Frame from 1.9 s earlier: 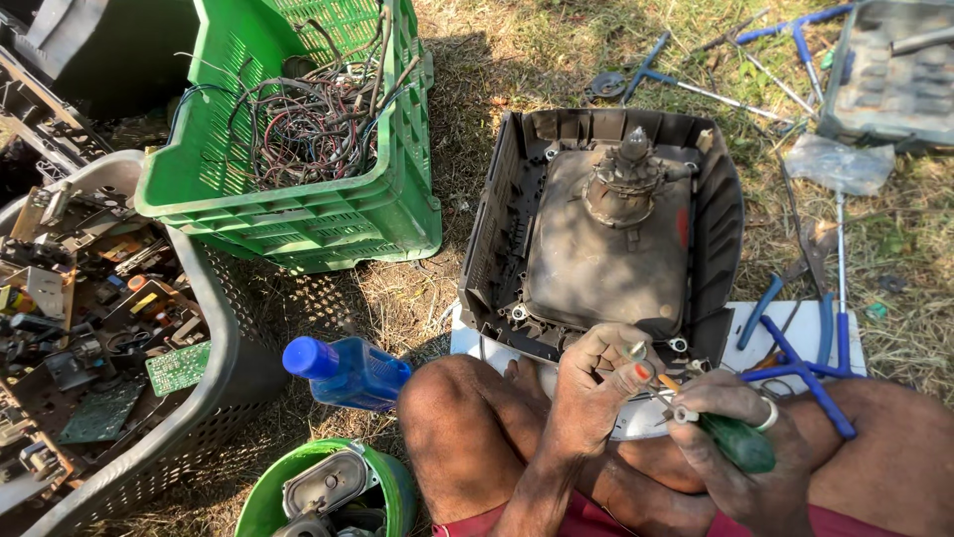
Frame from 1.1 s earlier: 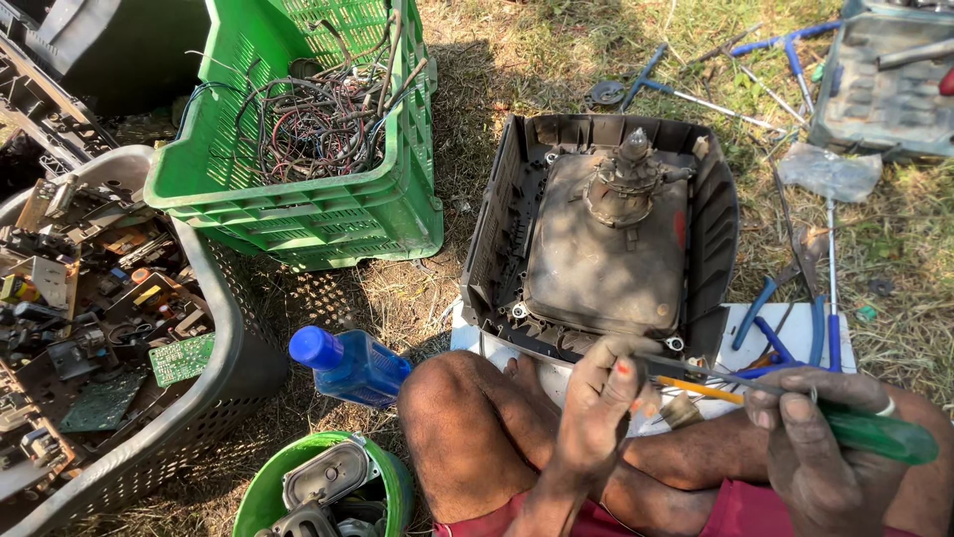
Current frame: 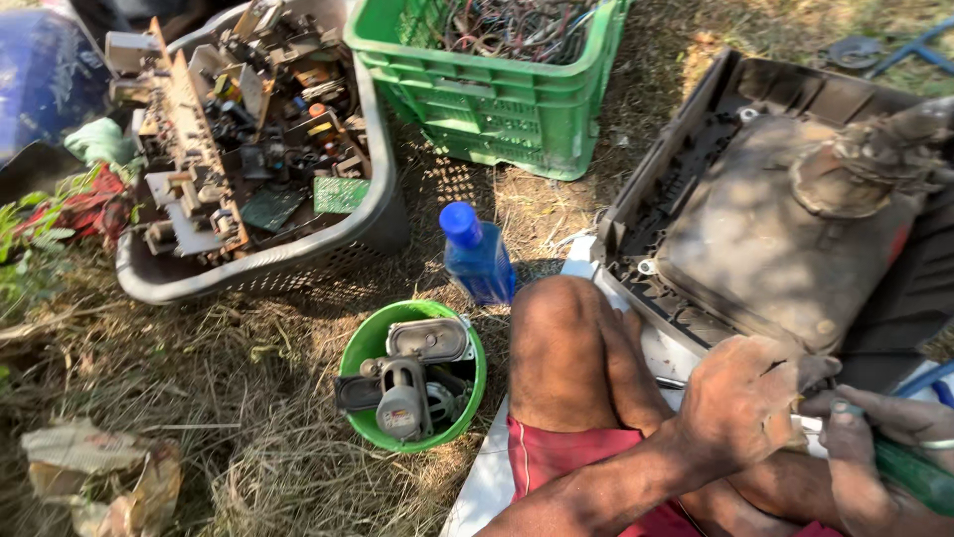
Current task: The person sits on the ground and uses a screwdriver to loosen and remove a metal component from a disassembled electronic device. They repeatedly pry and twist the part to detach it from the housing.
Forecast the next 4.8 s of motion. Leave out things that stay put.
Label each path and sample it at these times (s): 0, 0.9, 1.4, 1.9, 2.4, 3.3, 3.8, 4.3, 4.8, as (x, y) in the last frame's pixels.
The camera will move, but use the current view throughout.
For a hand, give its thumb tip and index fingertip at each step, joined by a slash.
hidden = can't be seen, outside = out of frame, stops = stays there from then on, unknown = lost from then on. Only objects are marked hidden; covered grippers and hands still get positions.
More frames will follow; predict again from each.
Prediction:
green-handled screwdriver with yellow shaft: (835, 433) (770, 386) (794, 401) (800, 402) (837, 398) outside (874, 442) outside (939, 389)
thin metal strip: hidden (381, 416) (382, 422) (386, 334) hidden hidden hidden hidden hidden
left hand: (807, 392)/(829, 360) (396, 428)/(399, 418) (393, 430)/(398, 428) (403, 353)/(397, 351) (615, 361)/(613, 329) (825, 193)/(823, 107) (938, 142)/(928, 32) outside outside
right hand: (834, 395)/(792, 409) (663, 376)/(656, 364) (670, 387)/(662, 372) (694, 393)/(686, 373) (811, 364)/(818, 333) outside (940, 498)/(935, 469) outside (918, 533)/(936, 467)

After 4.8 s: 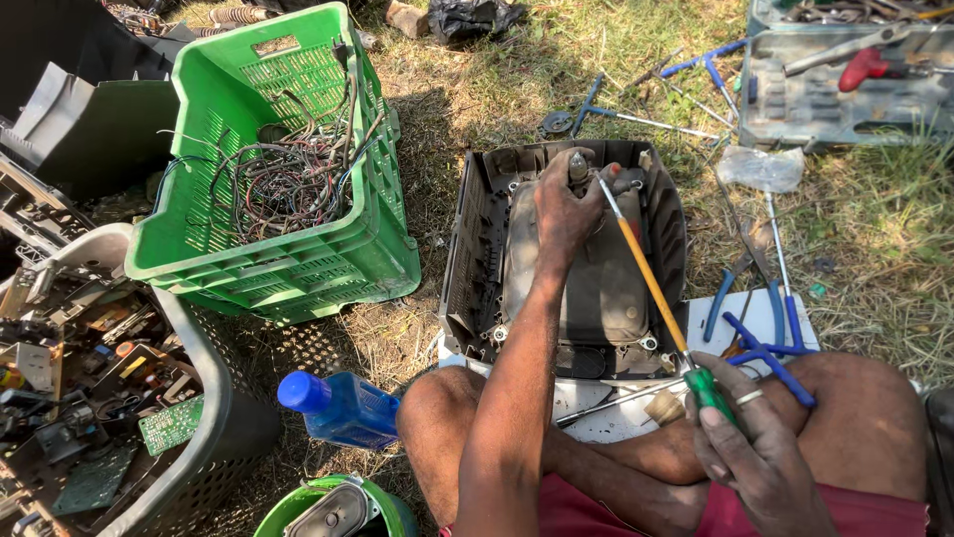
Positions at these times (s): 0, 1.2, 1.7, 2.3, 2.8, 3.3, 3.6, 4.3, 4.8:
green-handled screwdriver with yellow shaft: (666, 316) (639, 319) (643, 314) (630, 320) (642, 318) (607, 312) (601, 314) (616, 314) (615, 314)
left hand: (614, 169)/(588, 159) (615, 170)/(585, 154) (607, 178)/(579, 147) (602, 195)/(583, 149) (603, 181)/(576, 147) (590, 180)/(565, 148) stops
right hand: (709, 418)/(697, 367) (673, 408)/(656, 374) (690, 381)/(647, 385) (669, 414)/(639, 383) (656, 426)/(668, 375) (614, 419)/(622, 364) (605, 415)/(607, 368) (655, 388)/(626, 365) (645, 382)/(621, 362)

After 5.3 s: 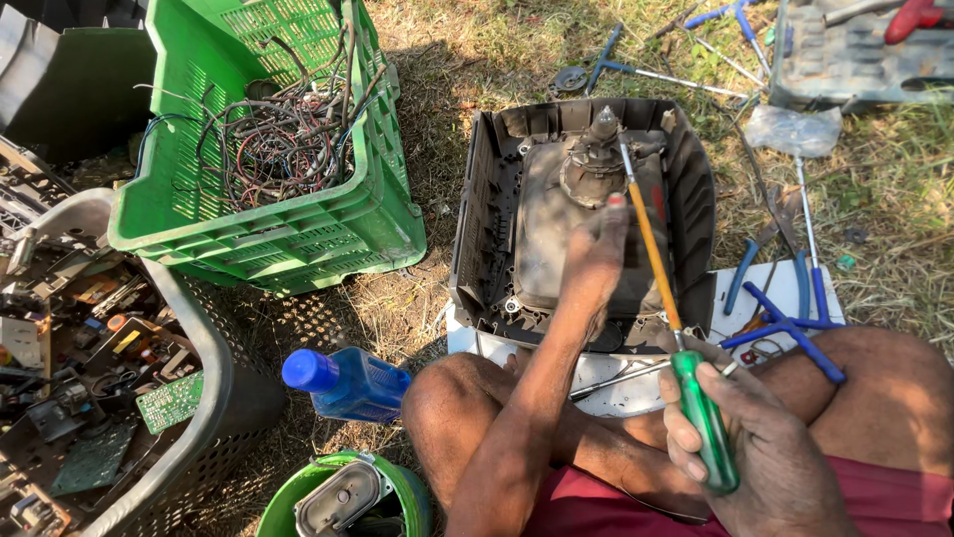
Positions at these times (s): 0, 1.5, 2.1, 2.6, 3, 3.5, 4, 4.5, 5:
green-handled screwdriver with yellow shaft: (668, 306) (638, 291) (634, 289) (645, 279) (621, 279) (639, 290) (665, 288) (648, 292) (643, 294)
left hand: (625, 199)/(654, 211) (615, 169)/(637, 165) (632, 179)/(631, 186) (621, 172)/(647, 197) (633, 191)/(634, 220) (653, 204)/(659, 217) (641, 211)/(667, 229) (633, 221)/(655, 226) (647, 230)/(656, 250)
right hand: (711, 371)/(670, 347) (655, 406)/(643, 379) (647, 389)/(646, 383) (694, 373)/(642, 370) (640, 366)/(627, 361) (650, 412)/(637, 408) (718, 392)/(662, 389) (689, 396)/(643, 383) (651, 409)/(650, 399)

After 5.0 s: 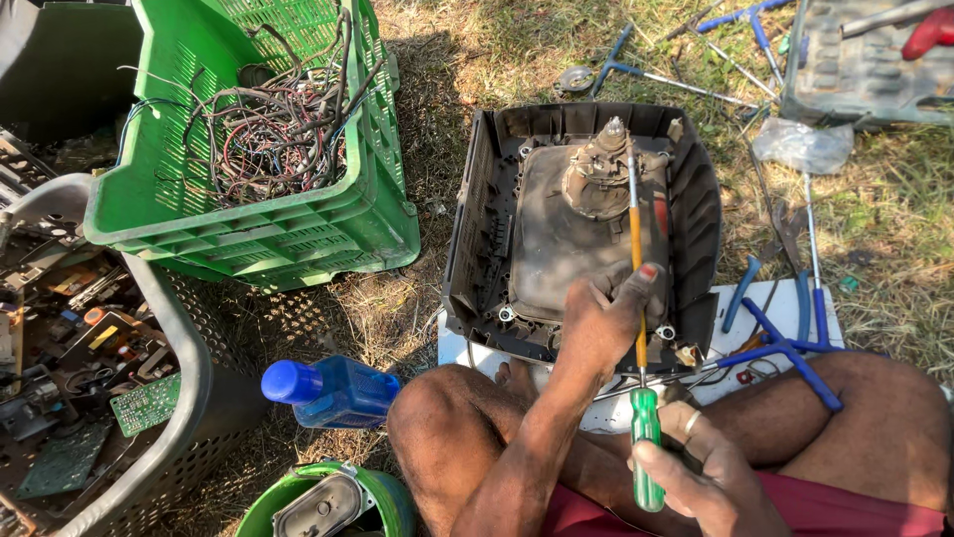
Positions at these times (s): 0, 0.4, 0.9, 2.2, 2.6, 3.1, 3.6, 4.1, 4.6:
green-handled screwdriver with yellow shaft: (641, 331) (657, 333) (669, 333) (666, 332) (665, 332) (703, 340) (728, 341) (718, 312) (690, 329)
CRT tube in black plastic housing: (586, 239) (586, 239) (586, 239) (586, 239) (586, 239) (586, 239) (604, 243) (624, 234) (640, 238)
dusty deflection yoke with clamp: (599, 180) (599, 180) (599, 180) (599, 180) (599, 180) (599, 180) (617, 181) (618, 178) (625, 174)
left hand: (650, 267)/(658, 286) (632, 257)/(664, 262) (650, 268)/(675, 272) (656, 265)/(678, 266) (666, 279)/(657, 284) (627, 206)/(611, 186) (642, 148)/(630, 128) (657, 145)/(624, 87) (648, 148)/(626, 109)
right hand: (643, 454)/(642, 438) (708, 481)/(663, 466) (725, 468)/(650, 440) (722, 440)/(664, 411) (683, 440)/(687, 420) (716, 465)/(678, 427) (737, 460)/(706, 420) (724, 411)/(705, 388) (706, 422)/(688, 406)

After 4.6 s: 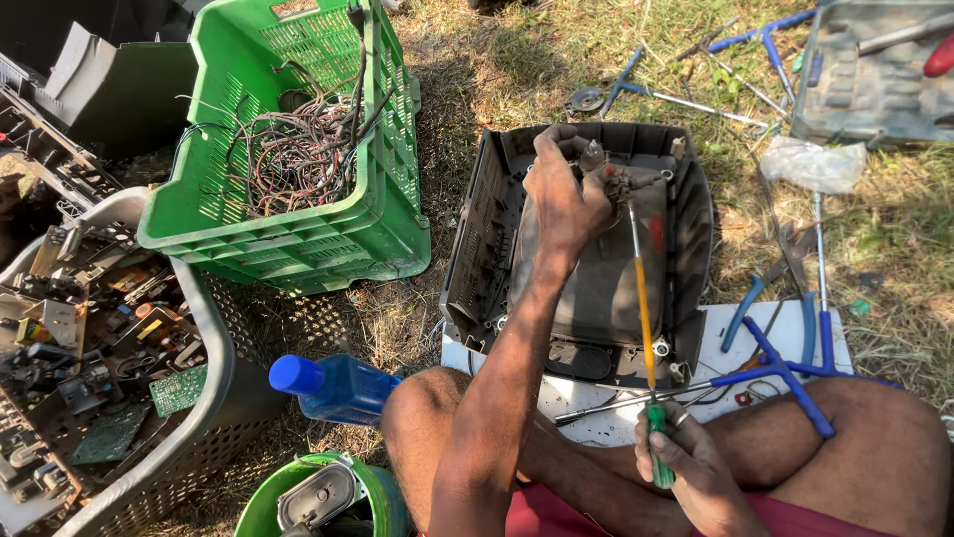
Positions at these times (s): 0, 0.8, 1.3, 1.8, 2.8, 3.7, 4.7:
green-handled screwdriver with yellow shaft: (648, 346) (659, 348) (676, 346) (664, 342) (676, 324) (647, 298) (655, 351)
left hand: (595, 171)/(571, 135) (616, 178)/(585, 157) (624, 179)/(595, 157) (621, 172)/(593, 145) (598, 183)/(589, 153) (598, 191)/(583, 157) (621, 192)/(587, 166)
right hand: (656, 439)/(644, 423) (665, 441)/(656, 419) (678, 441)/(669, 422) (667, 435)/(656, 415) (699, 417)/(666, 400) (674, 391)/(643, 364) (684, 449)/(652, 425)

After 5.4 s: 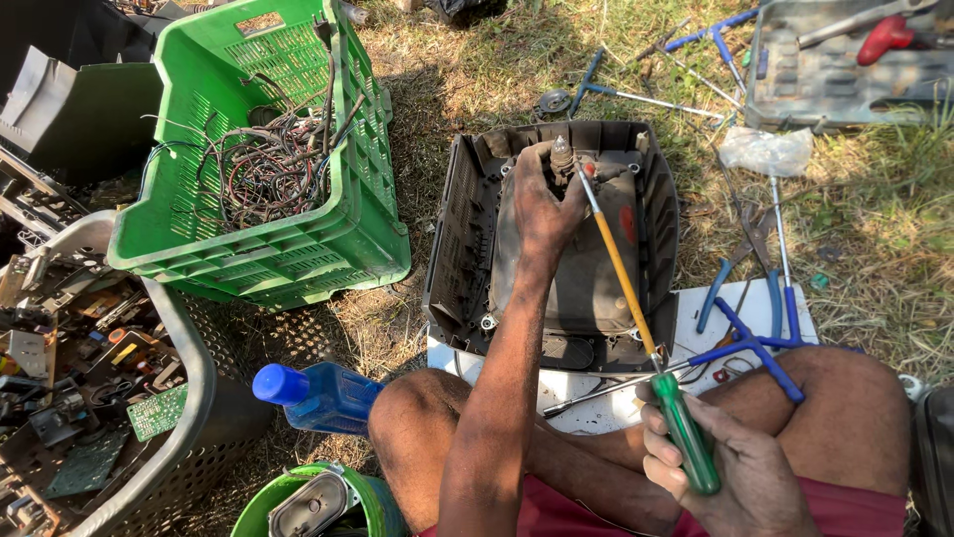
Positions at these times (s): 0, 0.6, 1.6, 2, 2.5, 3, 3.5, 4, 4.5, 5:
green-handled screwdriver with yellow shaft: (638, 316) (611, 323) (597, 324) (594, 327) (579, 325) (589, 324) (596, 323) (602, 333) (665, 406) (645, 427)
left hand: (590, 167)/(556, 149) (583, 167)/(547, 146) (581, 172)/(540, 148) (577, 171)/(538, 148) (576, 177)/(532, 148) (571, 176)/(530, 150) (572, 174)/(529, 148) (576, 173)/(532, 146) (584, 161)/(557, 141) (583, 150)/(548, 154)
right hand: (697, 401)/(650, 396) (651, 391)/(613, 392) (613, 360)/(592, 356) (611, 359)/(592, 362) (591, 355)/(575, 349) (595, 341)/(594, 340) (604, 309)/(589, 323) (604, 330)/(606, 326) (670, 405)/(668, 396) (640, 410)/(644, 407)

